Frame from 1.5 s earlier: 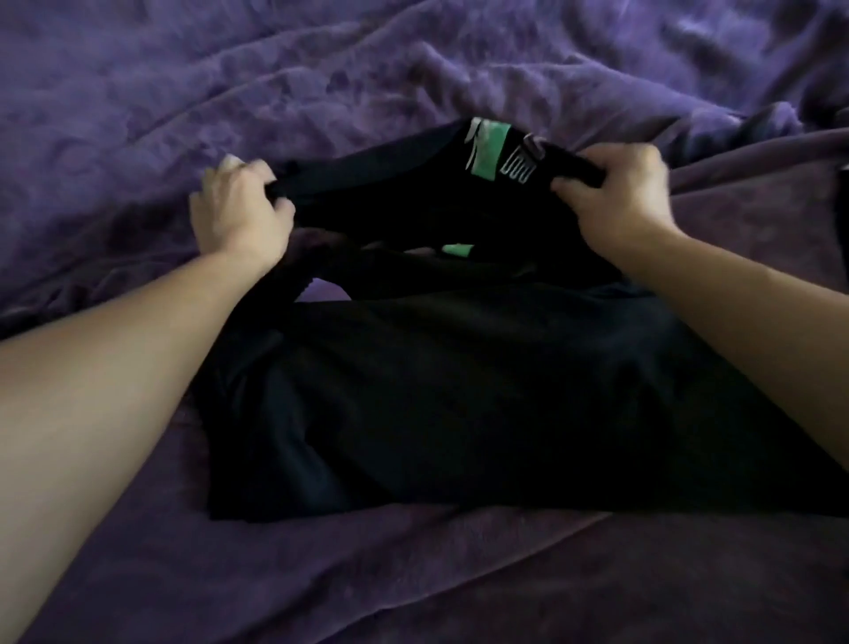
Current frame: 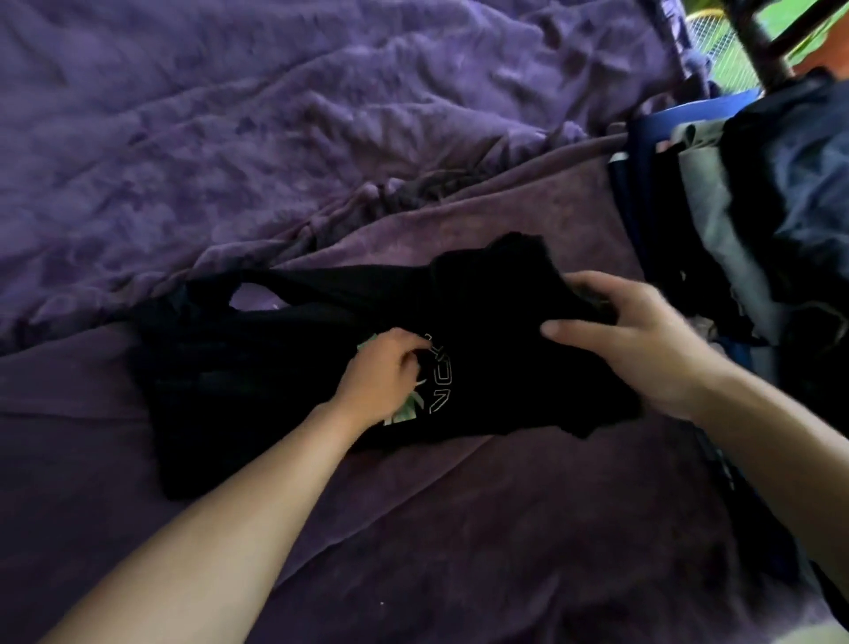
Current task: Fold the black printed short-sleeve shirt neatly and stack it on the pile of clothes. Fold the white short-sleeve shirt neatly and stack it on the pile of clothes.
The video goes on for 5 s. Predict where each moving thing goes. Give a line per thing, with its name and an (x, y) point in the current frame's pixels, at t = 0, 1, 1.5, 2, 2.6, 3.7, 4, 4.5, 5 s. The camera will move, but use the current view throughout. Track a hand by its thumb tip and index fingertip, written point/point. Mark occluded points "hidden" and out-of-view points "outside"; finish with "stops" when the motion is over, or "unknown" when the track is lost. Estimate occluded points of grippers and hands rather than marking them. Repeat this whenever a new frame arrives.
black printed short-sleeve shirt: (378, 352) (308, 368) (145, 408) (184, 396) (219, 402) outside outside outside hidden
left hand: (409, 356)/(430, 338) (363, 405)/(363, 359) (138, 446)/(137, 427) (198, 383)/(160, 341) (219, 369)/(183, 332) outside outside (806, 339)/(762, 319) unknown
right hand: (543, 331)/(535, 293) (432, 339)/(444, 329) (182, 369)/(229, 289) (264, 354)/(256, 300) (277, 375)/(318, 334) outside outside outside unknown

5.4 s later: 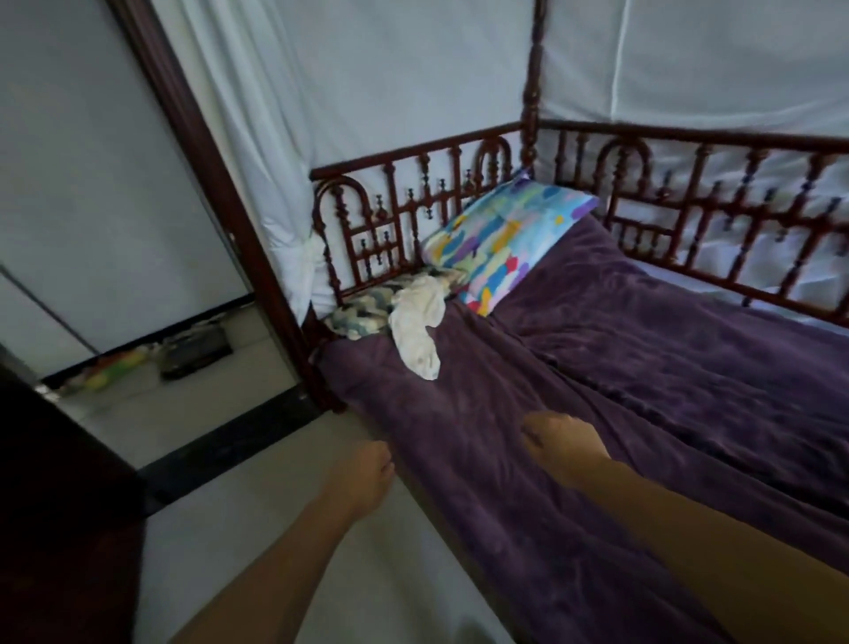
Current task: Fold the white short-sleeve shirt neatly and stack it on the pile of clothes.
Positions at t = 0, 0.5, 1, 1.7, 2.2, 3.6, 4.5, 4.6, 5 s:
white short-sleeve shirt with black letters: (417, 323) (417, 323) (417, 323) (417, 323) (429, 279) (390, 207) (387, 188) (386, 189) (392, 230)
left hand: (390, 460)/(384, 470) (293, 372)/(294, 374) (301, 326)/(300, 332) (380, 326)/(380, 329) (414, 266)/(415, 271) (369, 134)/(354, 133) (379, 117)/(376, 119) (374, 135)/(378, 123) (408, 143)/(407, 153)
right hand: (520, 430)/(522, 424) (409, 357)/(414, 360) (394, 350)/(401, 355) (429, 366)/(435, 366) (438, 249)/(436, 249) (409, 163)/(404, 156) (413, 132)/(432, 160) (419, 137)/(437, 163) (416, 158)/(426, 165)

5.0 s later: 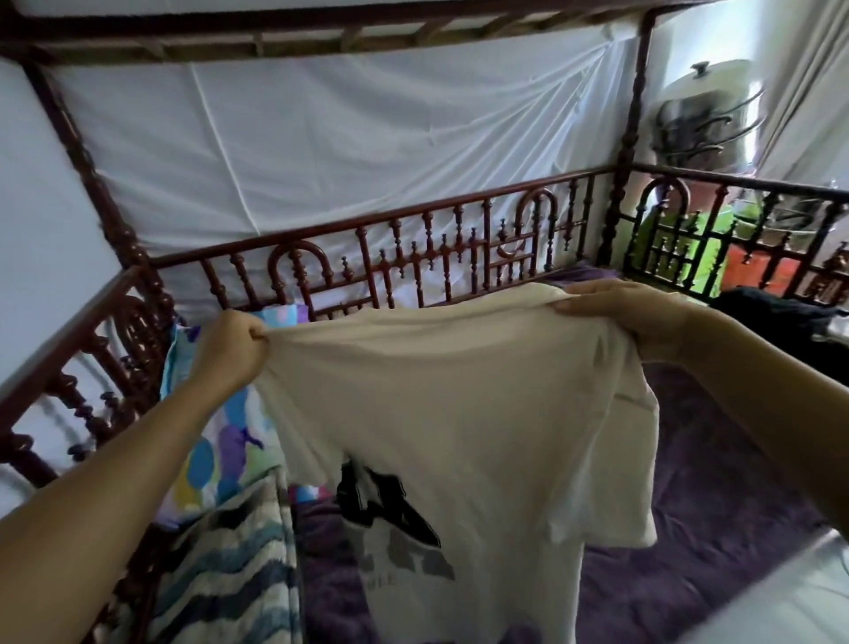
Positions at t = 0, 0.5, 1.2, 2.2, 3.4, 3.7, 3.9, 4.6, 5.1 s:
white short-sleeve shirt with black letters: (464, 451) (598, 533) (605, 472) (682, 433) (650, 443) (655, 435) (655, 435) (663, 441) (655, 455)
left hand: (261, 336)/(263, 353) (486, 444)/(492, 438) (533, 375)/(537, 371) (663, 344)/(660, 340) (528, 414)/(517, 410) (573, 447)/(559, 442) (634, 509)/(614, 512) (645, 535)/(627, 524) (682, 557)/(677, 546)
right hand: (558, 306)/(534, 313) (602, 418)/(602, 430) (710, 425)/(714, 433) (790, 417)/(793, 420) (616, 365)/(615, 359) (649, 389)/(643, 383) (698, 453)/(703, 457) (782, 494)/(773, 493) (829, 521)/(791, 499)

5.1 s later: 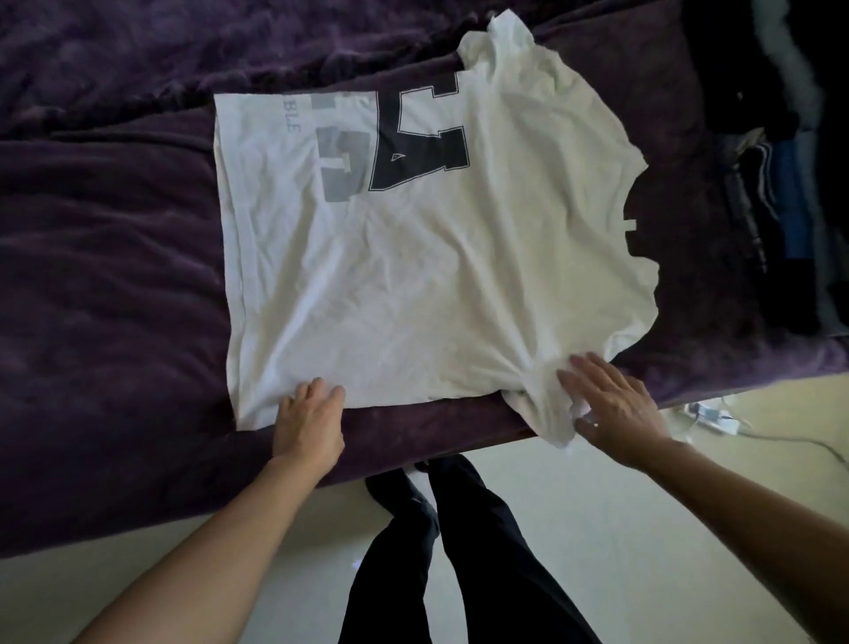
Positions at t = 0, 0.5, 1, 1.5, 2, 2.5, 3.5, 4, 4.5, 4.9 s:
white short-sleeve shirt with black letters: (431, 252) (436, 199) (436, 172) (429, 176) (421, 166) (410, 189) (358, 184) (310, 178) (300, 184) (306, 190)
left hand: (326, 416)/(340, 397) (268, 301)/(271, 302) (257, 81)/(237, 56) (324, 189)/(317, 151) (321, 182)/(314, 146) (472, 173)/(497, 144) (378, 230)/(385, 201) (275, 221)/(273, 198) (211, 184)/(191, 175) (254, 159)/(236, 123)
right hand: (583, 429)/(566, 382) (587, 226)/(581, 253) (538, 0)/(535, 9) (530, 20)/outside (518, 19)/(517, 13) (589, 123)/(624, 116) (454, 121)/(485, 101) (316, 103)/(353, 58) (340, 142)/(345, 113) (318, 158)/(326, 117)

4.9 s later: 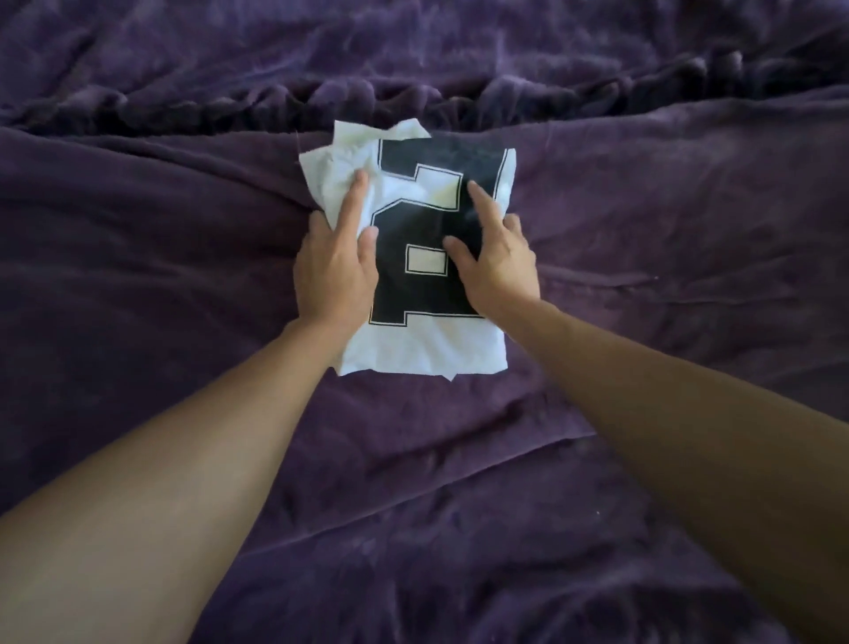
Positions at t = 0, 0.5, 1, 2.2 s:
white short-sleeve shirt with black letters: (414, 252) (671, 460) outside outside
left hand: (370, 228)/(358, 175) (631, 412)/(615, 343) outside outside
right hand: (452, 237)/(476, 181) (726, 424)/(760, 356) outside outside

